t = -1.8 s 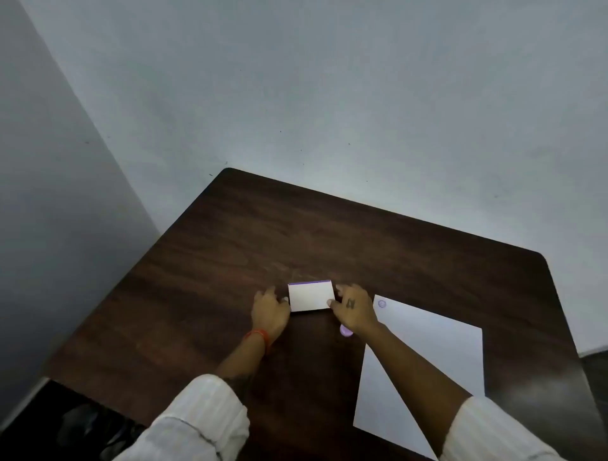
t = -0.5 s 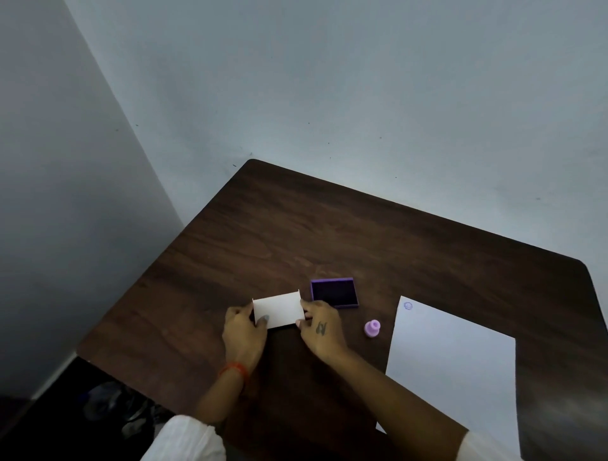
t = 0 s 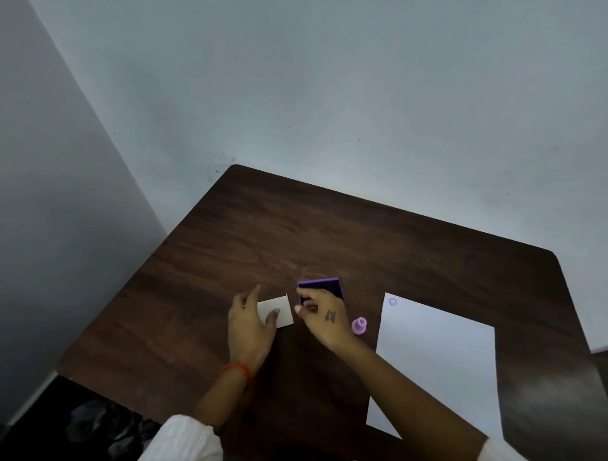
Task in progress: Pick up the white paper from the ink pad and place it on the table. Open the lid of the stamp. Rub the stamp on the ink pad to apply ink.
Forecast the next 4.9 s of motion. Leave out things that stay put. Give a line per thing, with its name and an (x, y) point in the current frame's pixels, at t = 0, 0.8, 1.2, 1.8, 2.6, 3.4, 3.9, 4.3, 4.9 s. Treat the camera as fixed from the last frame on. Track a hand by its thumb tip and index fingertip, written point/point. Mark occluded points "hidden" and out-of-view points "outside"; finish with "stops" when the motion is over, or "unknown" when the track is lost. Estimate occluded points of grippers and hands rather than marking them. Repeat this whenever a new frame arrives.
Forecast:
small white paper card: (271, 314) (258, 321) stops
small pink stamp: (359, 325) (360, 322) (360, 317) (363, 317) (382, 308) (358, 289) (312, 293) (312, 293) (312, 286)
round pink stamp lid: (358, 331) (359, 327) (352, 319) (352, 319) (349, 334) (344, 335) stops
left hand: (276, 308)/(256, 283) (355, 327)/(355, 316) (356, 325)/(357, 311) (358, 324)/(355, 310) (353, 343)/(349, 330) (315, 309)/(302, 272) stops
right hand: (297, 307)/(298, 285) (357, 317)/(357, 324) (356, 314)/(357, 311) (356, 314)/(358, 310) (385, 318)/(377, 307) (360, 297)/(354, 284) (315, 296)/(311, 284) (313, 300)/(308, 285) (318, 291)/(312, 283)

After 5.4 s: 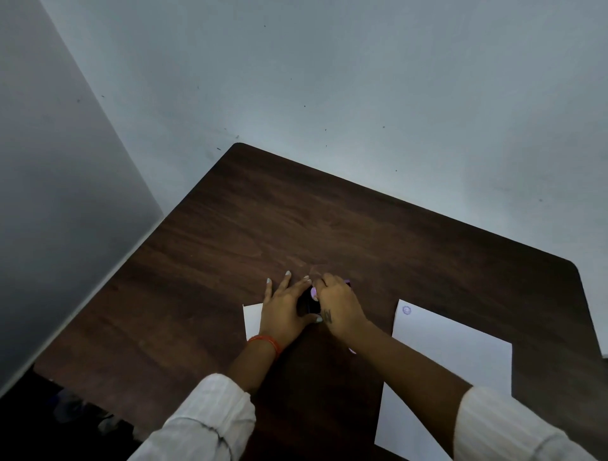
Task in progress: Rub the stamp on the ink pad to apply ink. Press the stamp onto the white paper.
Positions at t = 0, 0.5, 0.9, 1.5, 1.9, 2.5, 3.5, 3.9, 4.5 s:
small pink stamp: (315, 293) (318, 298) (316, 302) (326, 299) (325, 301) (336, 301) (364, 285) (458, 326) (458, 329)
left hand: (319, 312)/(312, 274) (320, 313)/(312, 275) (318, 312)/(310, 275) (319, 313)/(310, 274) (320, 313)/(310, 274) (319, 313)/(309, 273) (320, 314)/(309, 273) (343, 312)/(332, 273) (407, 340)/(405, 292)
right hand: (316, 306)/(312, 271) (323, 299)/(316, 291) (317, 308)/(313, 288) (333, 298)/(324, 290) (328, 308)/(323, 295) (336, 296)/(331, 289) (363, 288)/(357, 279) (462, 333)/(445, 319) (461, 327)/(455, 327)

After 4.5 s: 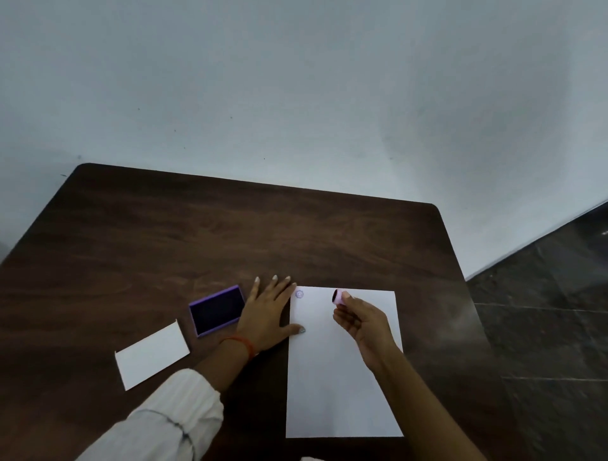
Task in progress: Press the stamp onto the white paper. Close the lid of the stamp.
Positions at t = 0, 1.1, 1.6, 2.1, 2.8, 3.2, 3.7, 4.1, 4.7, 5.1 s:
small pink stamp: (340, 298) (313, 292) (311, 292) (309, 293) (307, 295) (331, 285) (331, 343) (326, 344) (269, 357) (270, 356)
left hand: (304, 322)/(295, 276) (304, 325)/(294, 280) (303, 326)/(295, 280) (303, 325)/(295, 280) (304, 325)/(295, 280) (304, 321)/(292, 277) (268, 356)/(251, 318) (259, 353)/(255, 334) (265, 363)/(267, 343) (267, 361)/(268, 343)
right hand: (341, 295)/(337, 297) (306, 286)/(316, 285) (304, 287)/(315, 285) (302, 291)/(313, 284) (302, 298)/(309, 283) (330, 282)/(331, 286) (334, 336)/(322, 337) (326, 339)/(317, 339) (262, 349)/(265, 342) (263, 347)/(266, 341)

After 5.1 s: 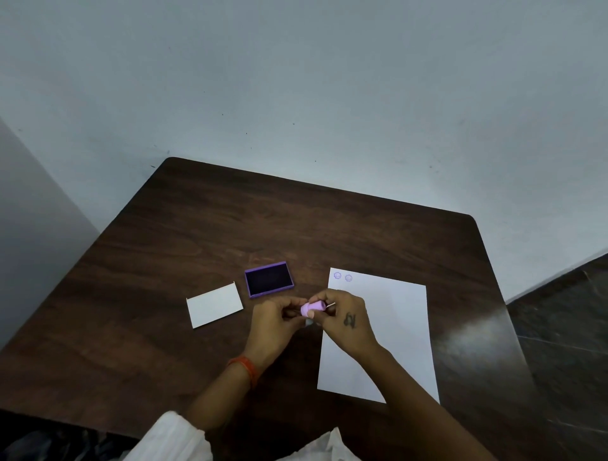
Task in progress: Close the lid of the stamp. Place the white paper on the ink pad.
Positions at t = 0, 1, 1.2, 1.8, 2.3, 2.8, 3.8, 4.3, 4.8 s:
small white paper card: (215, 305) (215, 305) (215, 305) (215, 305) (215, 305) (216, 304) (269, 274) (271, 281) (270, 283)
small pink stamp: (314, 307) (312, 305) (312, 301) (306, 297) (302, 300) stops
left hand: (310, 315)/(312, 301) (306, 310)/(306, 297) (305, 309)/(305, 294) (290, 312)/(284, 285) (254, 299)/(246, 278) (203, 312)/(180, 299) (244, 286)/(241, 270) (247, 289)/(244, 274) (247, 291)/(243, 276)
right hand: (308, 303)/(309, 301) (304, 300)/(309, 303) (302, 299)/(305, 301) (304, 290)/(302, 306) (273, 288)/(287, 270) (229, 309)/(237, 292) (286, 269)/(290, 267) (286, 278)/(291, 277) (286, 279)/(291, 277)

